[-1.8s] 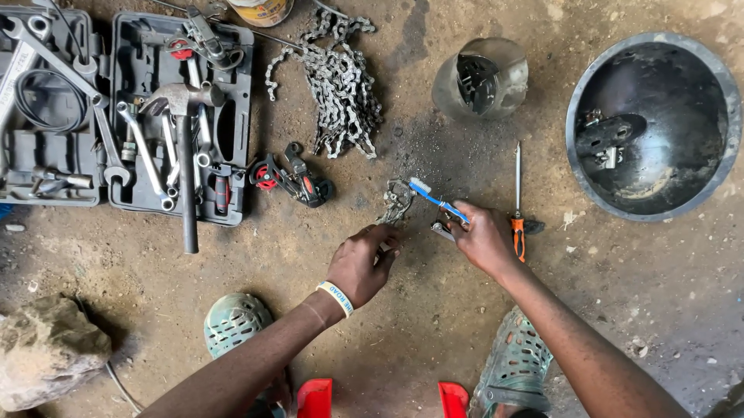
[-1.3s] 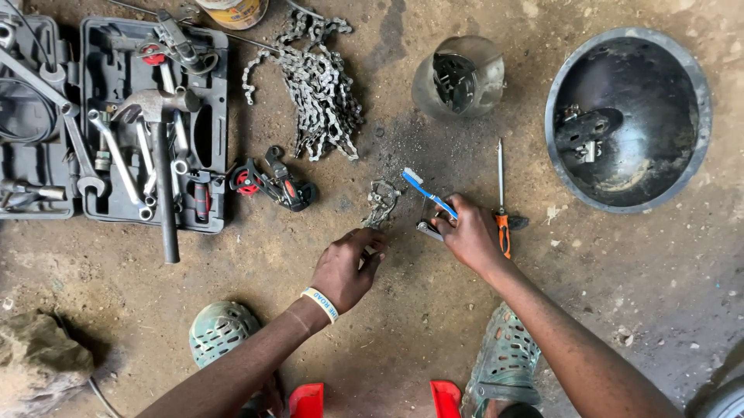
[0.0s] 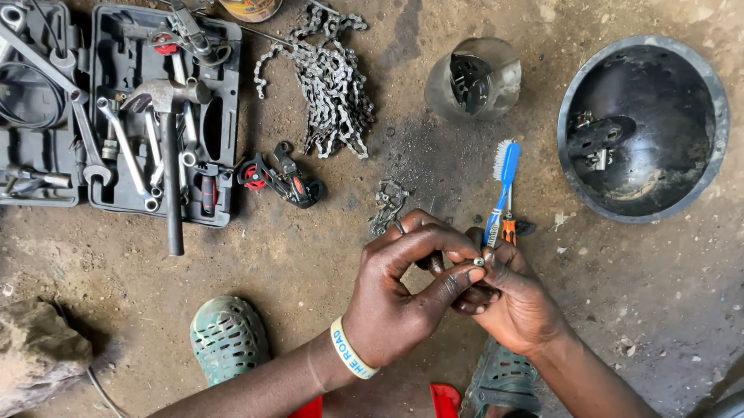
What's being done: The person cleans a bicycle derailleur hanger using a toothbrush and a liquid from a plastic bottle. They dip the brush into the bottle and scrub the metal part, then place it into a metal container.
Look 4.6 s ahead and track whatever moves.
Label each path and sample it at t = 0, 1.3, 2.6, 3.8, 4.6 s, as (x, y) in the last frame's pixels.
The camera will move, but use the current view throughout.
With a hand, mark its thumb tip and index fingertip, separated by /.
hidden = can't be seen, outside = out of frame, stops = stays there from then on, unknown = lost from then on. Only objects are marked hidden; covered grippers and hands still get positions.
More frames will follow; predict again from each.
blue toothbrush: (502, 197) (502, 230) (497, 232) (482, 194) (613, 131)
folding hex key set: (434, 262) (450, 237) (429, 263) stops
small metal bolt: (478, 262) hidden (461, 198) stops
left hand: (481, 265)/(470, 263) (385, 243)/(389, 226) (388, 265)/(389, 254) (392, 257)/(394, 244) (378, 247)/(380, 237)
right hand: (482, 268)/(467, 268) (476, 253)/(482, 251) (490, 249)/(497, 249) (466, 221)/(482, 214) (558, 135)/(566, 134)

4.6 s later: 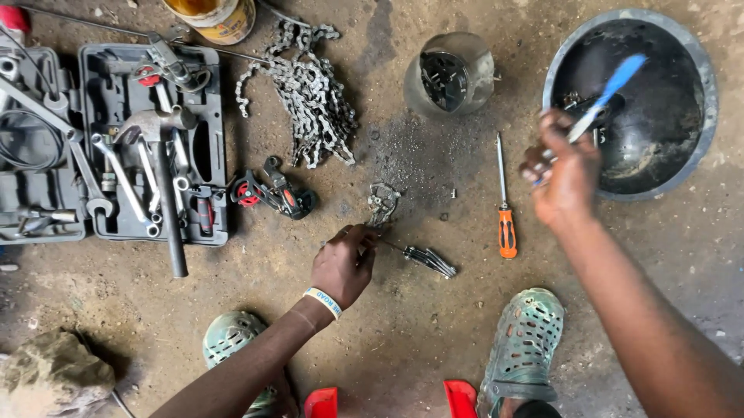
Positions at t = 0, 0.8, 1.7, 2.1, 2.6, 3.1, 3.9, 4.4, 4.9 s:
blue toothbrush: (594, 111) (446, 196) (508, 101) (468, 101) (460, 90) (493, 110) (433, 223) (429, 216) (435, 204)
silver metal derailleur part: (382, 203) (382, 203) (381, 223) (377, 224) (367, 213) (382, 191) (425, 212) (409, 202) (402, 196)
left hand: (374, 250)/(375, 240) (365, 239)/(359, 227) (371, 208)/(381, 202) (356, 204)/(374, 197) (338, 208)/(352, 185) (370, 210)/(368, 190) (404, 227)/(407, 214) (389, 214)/(387, 195) (384, 210)/(383, 190)
right hand: (540, 121)/(547, 119) (439, 224)/(444, 220) (508, 117)/(510, 114) (487, 116)/(482, 96) (484, 99)/(481, 96) (528, 130)/(522, 137) (451, 239)/(456, 243) (448, 234)/(453, 233) (450, 221)/(454, 219)

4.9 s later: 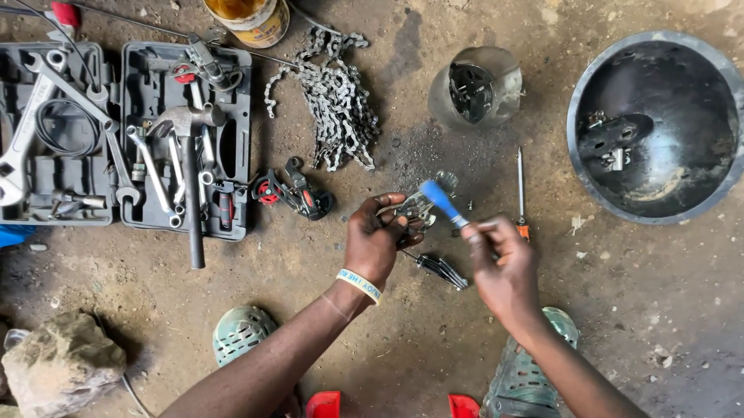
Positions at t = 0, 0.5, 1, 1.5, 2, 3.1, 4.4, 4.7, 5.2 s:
blue toothbrush: (453, 215) (441, 221) (461, 219) (537, 135) (487, 95) (477, 209) (521, 200) (485, 210) (507, 188)
silver metal derailleur part: (421, 204) (429, 187) (450, 205) (434, 199) (432, 197) (450, 197) (433, 201) (443, 186) (440, 195)
left hand: (402, 217)/(402, 198) (402, 205)/(400, 184) (426, 216)/(423, 194) (408, 216)/(413, 196) (407, 208)/(416, 191) (431, 207)/(436, 192) (410, 212)/(421, 195) (421, 195)/(431, 178) (414, 207)/(428, 188)
right hand: (468, 232)/(472, 231) (459, 240)/(466, 240) (478, 235)/(486, 236) (553, 152)/(562, 157) (533, 104)/(526, 122) (496, 218)/(495, 211) (534, 207)/(535, 200) (499, 217)/(503, 216) (521, 196)/(524, 195)

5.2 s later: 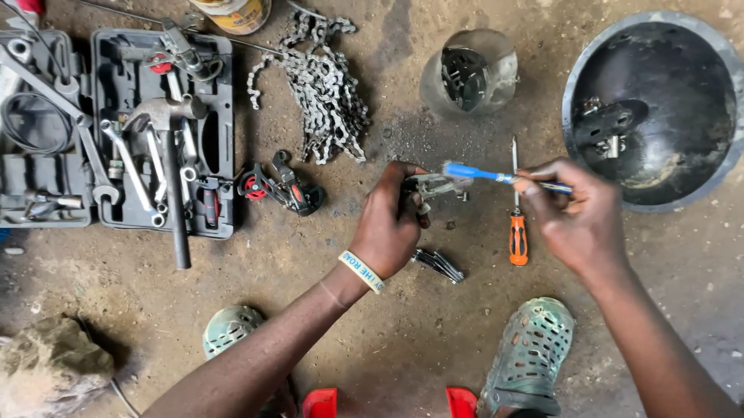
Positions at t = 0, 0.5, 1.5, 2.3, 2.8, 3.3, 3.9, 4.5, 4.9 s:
blue toothbrush: (502, 178) (466, 191) (546, 117) (484, 86) (485, 174) (464, 191) (513, 159) (467, 190) (477, 182)
silver metal derailleur part: (434, 187) (441, 181) (430, 179) (388, 177) (428, 191) (434, 193) (432, 199) (437, 198) (440, 189)
left hand: (407, 199)/(422, 179) (408, 199)/(424, 178) (411, 197)/(416, 177) (399, 188)/(401, 184) (421, 203)/(418, 208) (422, 206)/(417, 214) (418, 212)/(418, 222) (420, 206)/(427, 212) (425, 201)/(433, 201)
right hand: (517, 186)/(520, 185) (485, 200)/(489, 202) (564, 124)/(570, 124) (523, 60)/(504, 61) (502, 176)/(510, 178) (485, 202)/(490, 195) (527, 167)/(534, 163) (489, 196)/(496, 193) (494, 187)/(504, 187)

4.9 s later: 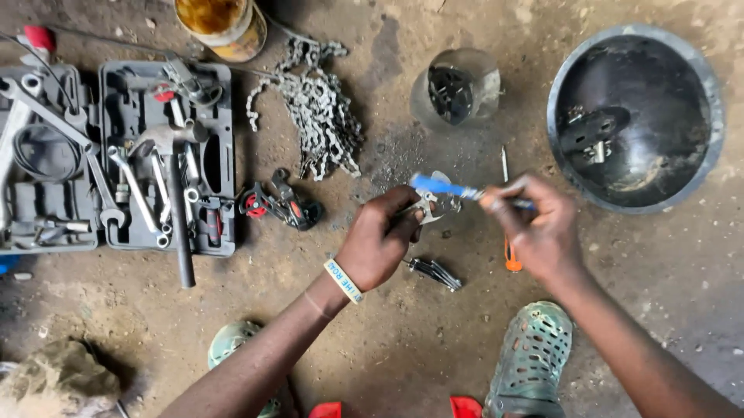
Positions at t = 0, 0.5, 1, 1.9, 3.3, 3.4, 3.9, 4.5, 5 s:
blue toothbrush: (467, 193) (562, 137) (557, 172) (537, 320) (618, 325) (600, 316) (578, 327) (579, 309) (560, 320)
silver metal derailleur part: (431, 201) (443, 196) (434, 197) (465, 243) (569, 290) (577, 292) (549, 264) (525, 265) (509, 250)
left hand: (417, 213)/(426, 213) (423, 221)/(432, 212) (439, 241)/(432, 213) (468, 300)/(484, 263) (544, 325)/(574, 282) (554, 325)/(593, 289) (538, 295)/(539, 248) (517, 303)/(524, 255) (503, 287)/(509, 244)
right hand: (483, 198)/(493, 197) (584, 153)/(594, 149) (498, 159)/(497, 164) (588, 408)/(585, 403) (627, 390)/(625, 411) (611, 379)/(595, 397) (590, 391)/(571, 388) (591, 377)/(560, 383) (583, 385)/(557, 390)

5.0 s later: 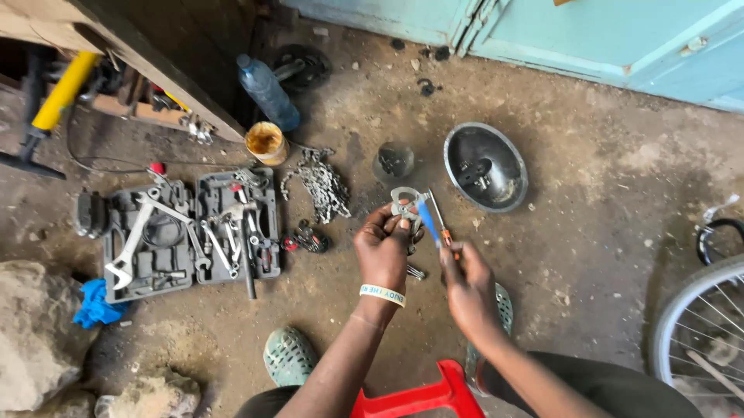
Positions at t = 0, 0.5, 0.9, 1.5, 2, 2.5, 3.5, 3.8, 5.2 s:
blue toothbrush: (432, 230) (451, 209) (421, 225) (420, 219) (431, 219) (441, 200) (401, 171) (408, 158) (408, 210)
silver metal derailleur part: (406, 206) (426, 219) (409, 209) (392, 201) (398, 204) (375, 202) (358, 198) (356, 200) (385, 207)
left hand: (407, 219)/(406, 204) (425, 232)/(424, 215) (409, 225)/(406, 210) (393, 216)/(391, 200) (398, 219)/(395, 204) (374, 213)/(373, 201) (359, 212)/(356, 196) (348, 203)/(351, 195) (378, 215)/(384, 203)
right hand: (447, 253)/(440, 260) (460, 231)/(456, 236) (436, 245)/(434, 249) (437, 242)/(439, 251) (445, 243)/(448, 251) (454, 217)/(461, 222) (408, 171)/(411, 176) (428, 166)/(425, 169) (423, 233)/(422, 243)

